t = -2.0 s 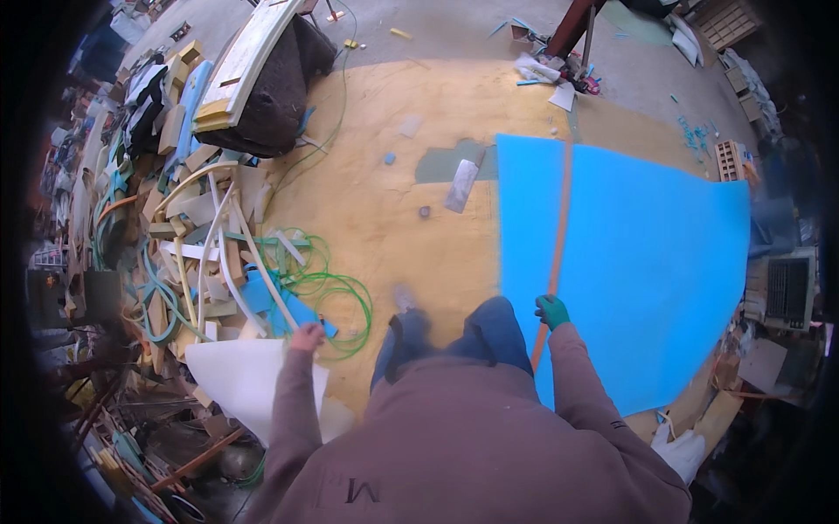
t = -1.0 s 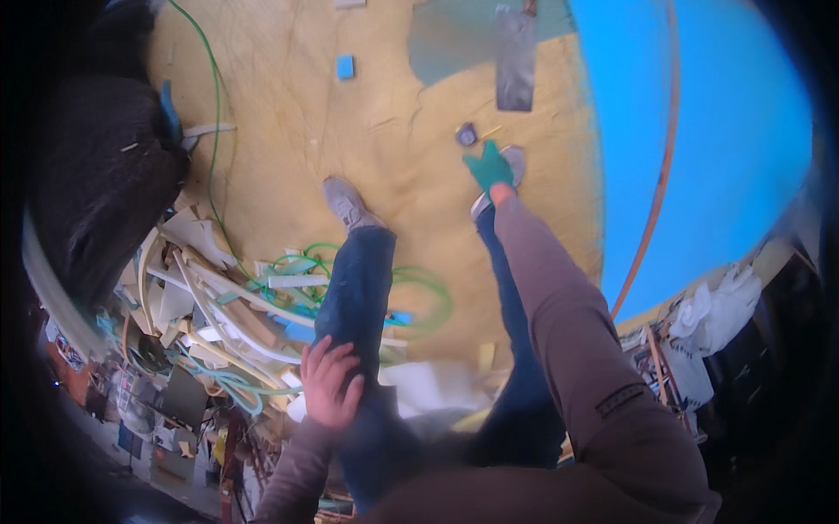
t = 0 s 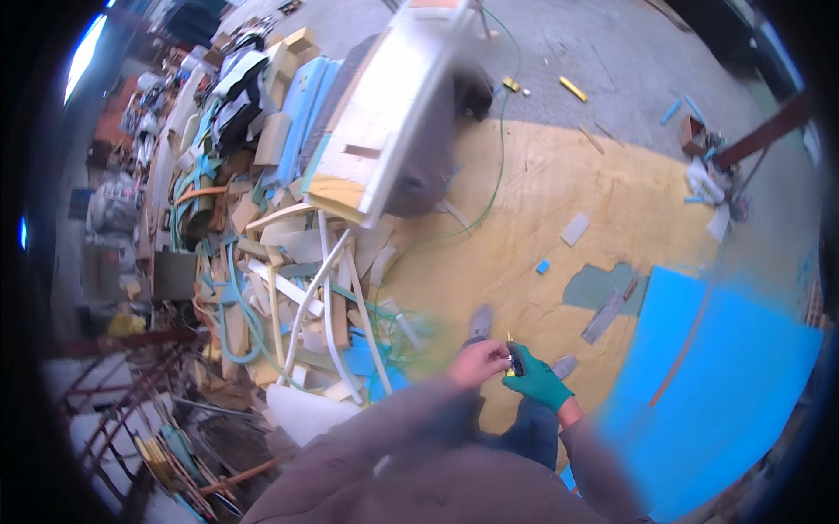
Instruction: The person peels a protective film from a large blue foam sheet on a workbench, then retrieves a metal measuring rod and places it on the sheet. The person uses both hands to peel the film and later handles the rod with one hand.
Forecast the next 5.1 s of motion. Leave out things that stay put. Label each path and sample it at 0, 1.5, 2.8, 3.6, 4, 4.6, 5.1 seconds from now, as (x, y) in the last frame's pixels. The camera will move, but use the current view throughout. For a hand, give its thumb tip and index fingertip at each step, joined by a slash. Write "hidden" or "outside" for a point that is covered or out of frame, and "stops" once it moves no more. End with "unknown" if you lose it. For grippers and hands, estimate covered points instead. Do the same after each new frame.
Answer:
tape measure: (513, 363) (337, 360) (349, 303) stops
left hand: (509, 365)/(503, 359) (364, 355)/(368, 360) (359, 289)/(362, 296) stops
right hand: (504, 377)/(510, 343) (551, 85)/(545, 86) (535, 283)/(537, 286) (544, 285)/(547, 289) stops

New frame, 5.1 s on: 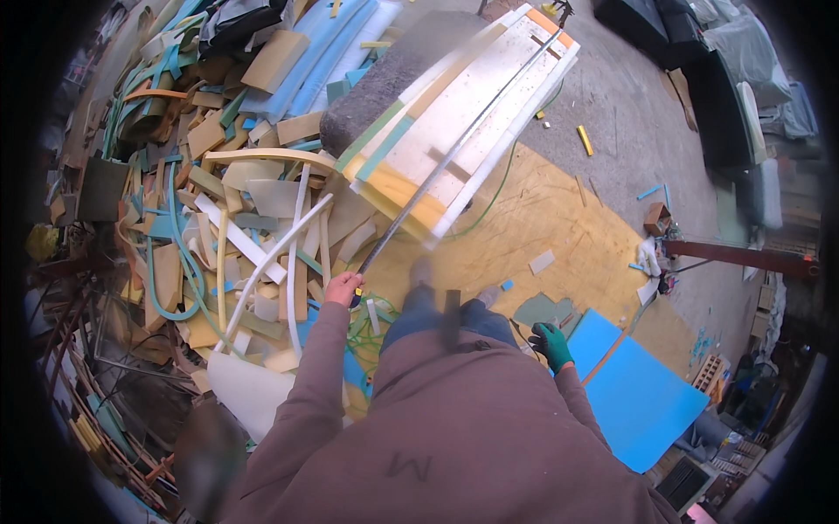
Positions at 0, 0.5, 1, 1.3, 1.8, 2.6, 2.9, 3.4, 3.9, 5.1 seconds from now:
tape measure: (355, 295) (355, 295) (355, 295) (410, 289) (441, 301) (326, 265) (328, 260) (316, 260) stops
left hand: (359, 276)/(362, 282) (359, 276)/(361, 283) (359, 276)/(362, 282) (413, 271)/(415, 277) (445, 282)/(447, 289) (326, 244)/(331, 250) (330, 240)/(334, 246) (320, 240)/(324, 247) stops
right hand: (538, 324)/(534, 324) (537, 321)/(533, 321) (533, 317)/(529, 315) (495, 270)/(486, 266) (478, 252)/(462, 248) (500, 290)/(499, 290) (494, 295)/(493, 296) (486, 292)/(484, 294) (487, 287)/(486, 289) (482, 292)/(481, 295)

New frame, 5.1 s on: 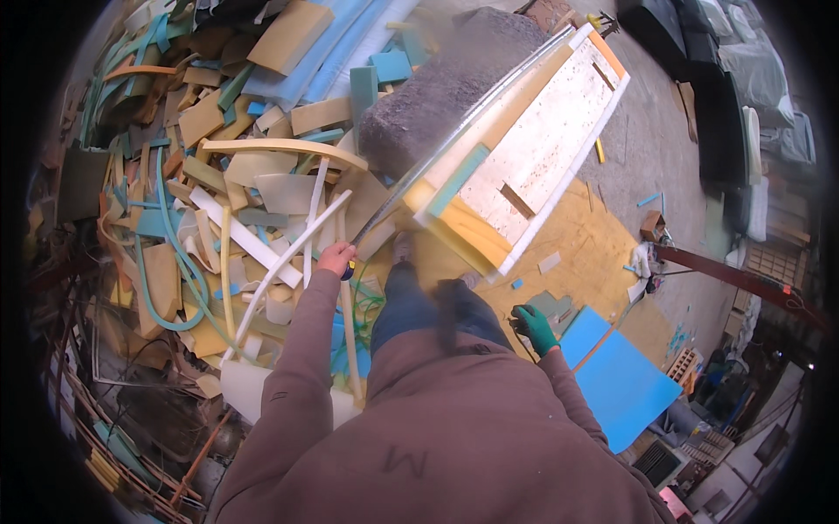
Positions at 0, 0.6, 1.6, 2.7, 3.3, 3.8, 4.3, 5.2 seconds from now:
tape measure: (347, 269) (443, 287) (522, 351) (483, 358) (467, 334) (450, 322) (411, 320) (399, 304)
plywood panel with orange foam ends: (537, 141) (537, 141) (540, 126) (530, 96) (456, 74) (456, 80) (452, 79) (449, 90)
left hand: (352, 247)/(354, 254) (448, 266)/(448, 273) (473, 172)/(449, 127) (446, 151)/(430, 107) (376, 135)/(360, 98) (374, 148)/(365, 108) (371, 150)/(368, 117) (411, 183)/(420, 148)
right hand: (517, 309)/(512, 308) (502, 267)/(490, 260) (539, 336)/(529, 329) (499, 344)/(490, 340) (480, 319)/(470, 313) (460, 302)/(449, 298) (419, 304)/(408, 296) (398, 305)/(396, 289)

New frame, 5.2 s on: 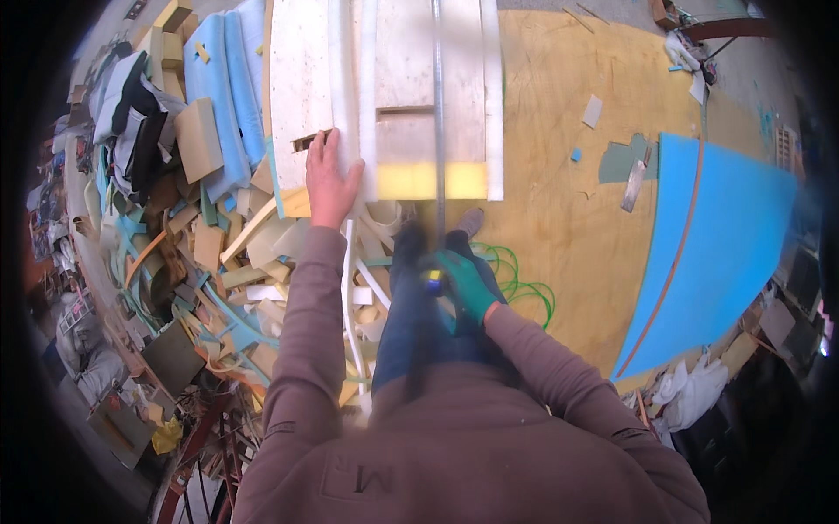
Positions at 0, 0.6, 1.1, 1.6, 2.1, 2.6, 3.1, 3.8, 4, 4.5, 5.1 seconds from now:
tape measure: (434, 279) (438, 280) (385, 290) (359, 298) (369, 290) (365, 290) (375, 279) (493, 290) (487, 291) (487, 299) (425, 276)
plywood panel with yellow foam ends: (427, 46) (427, 46) (427, 46) (427, 46) (427, 46) (427, 46) (427, 46) (427, 46) (415, 24) (409, 20) (373, 11)
left hand: (358, 163)/(334, 130) (320, 168)/(304, 150) (305, 204)/(287, 206) (321, 210)/(311, 204) (322, 208)/(314, 198) (344, 212)/(333, 205) (322, 208)/(315, 198) (476, 136)/(432, 98) (488, 131)/(434, 90) (465, 126)/(418, 85) (378, 106)/(353, 73)
right hand: (431, 282)/(424, 266) (438, 272)/(428, 260) (382, 274)/(374, 271) (362, 286)/(350, 277) (369, 288)/(364, 274) (367, 294)/(358, 276) (371, 268)/(368, 257) (504, 271)/(495, 265) (497, 276)/(491, 268) (496, 282)/(486, 279) (427, 263)/(422, 255)

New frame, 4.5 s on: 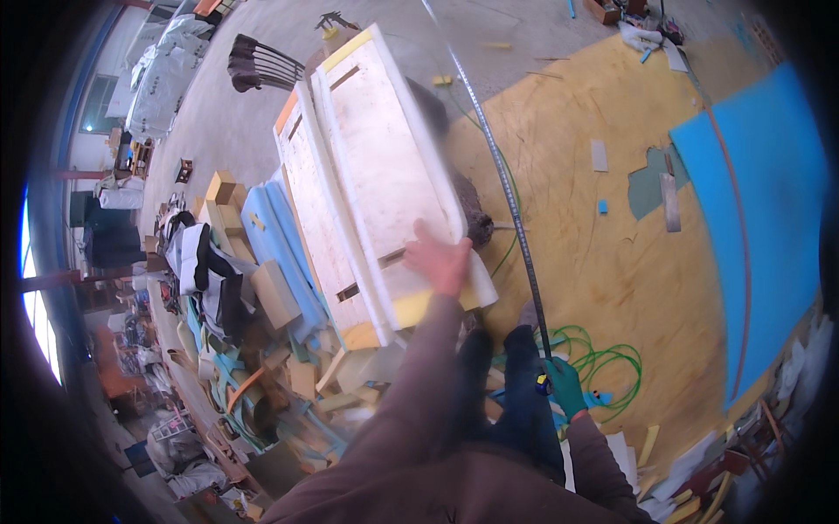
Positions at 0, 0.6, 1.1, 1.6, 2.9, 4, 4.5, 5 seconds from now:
tape measure: (543, 383) (484, 376) (447, 375) (447, 372) (554, 361) (545, 318) (543, 316) (528, 288)
plywood panel with orange foam ends: (319, 216) (319, 216) (319, 216) (319, 216) (319, 216) (339, 210) (310, 218) (319, 185)
plywood panel with yellow foam ends: (385, 173) (352, 181) (348, 190) (350, 190) (395, 172) (314, 101) stops
left hand: (465, 242)/(415, 224) (377, 259)/(357, 236) (377, 259)/(359, 234) (369, 256)/(355, 232) (480, 242)/(432, 224) (369, 295)/(337, 286) (329, 299)/(322, 282) (351, 289)/(319, 275)
right hand: (546, 365)/(539, 365) (482, 365)/(478, 359) (445, 360)/(438, 359) (445, 358)/(440, 356) (559, 341)/(552, 340) (547, 291)/(542, 287) (546, 289)/(541, 286) (529, 263)/(523, 261)

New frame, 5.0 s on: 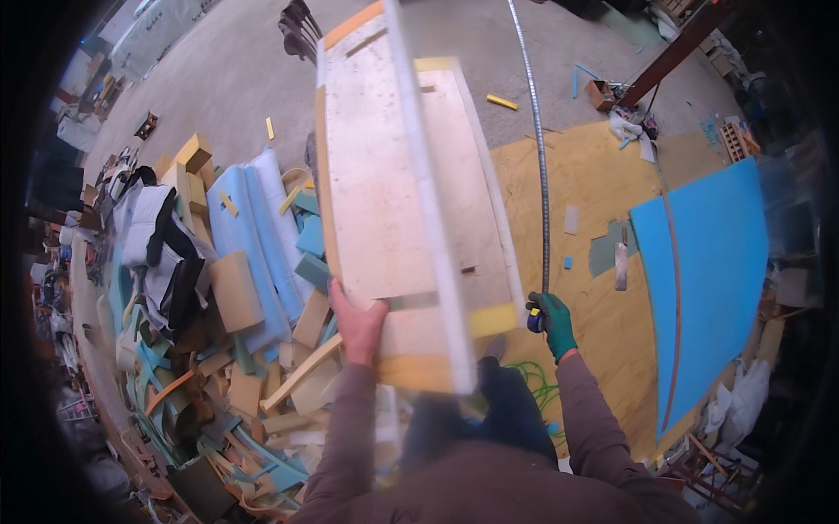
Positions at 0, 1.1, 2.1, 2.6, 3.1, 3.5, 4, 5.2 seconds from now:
tape measure: (535, 318) (538, 314) (491, 267) (477, 265) (478, 269) (510, 285) (572, 379) (629, 362)
plywood panel with orange foam ends: (380, 183) (432, 191) (425, 200) (428, 197) (428, 195) (414, 198) (394, 191) hidden
left hand: (380, 301)/(335, 280) (397, 288)/(371, 284) (384, 252)/(380, 259) (389, 254)/(386, 262) (400, 260)/(393, 265) (373, 292)/(355, 284) (365, 263)/(352, 255) (636, 271)/(636, 267)
right hand: (540, 297)/(531, 296) (542, 291)/(530, 292) (492, 246)/(480, 245) (474, 248)/(468, 250) (476, 247)/(468, 248) (515, 263)/(504, 264) (573, 363)/(564, 364) (634, 364)/(632, 363)

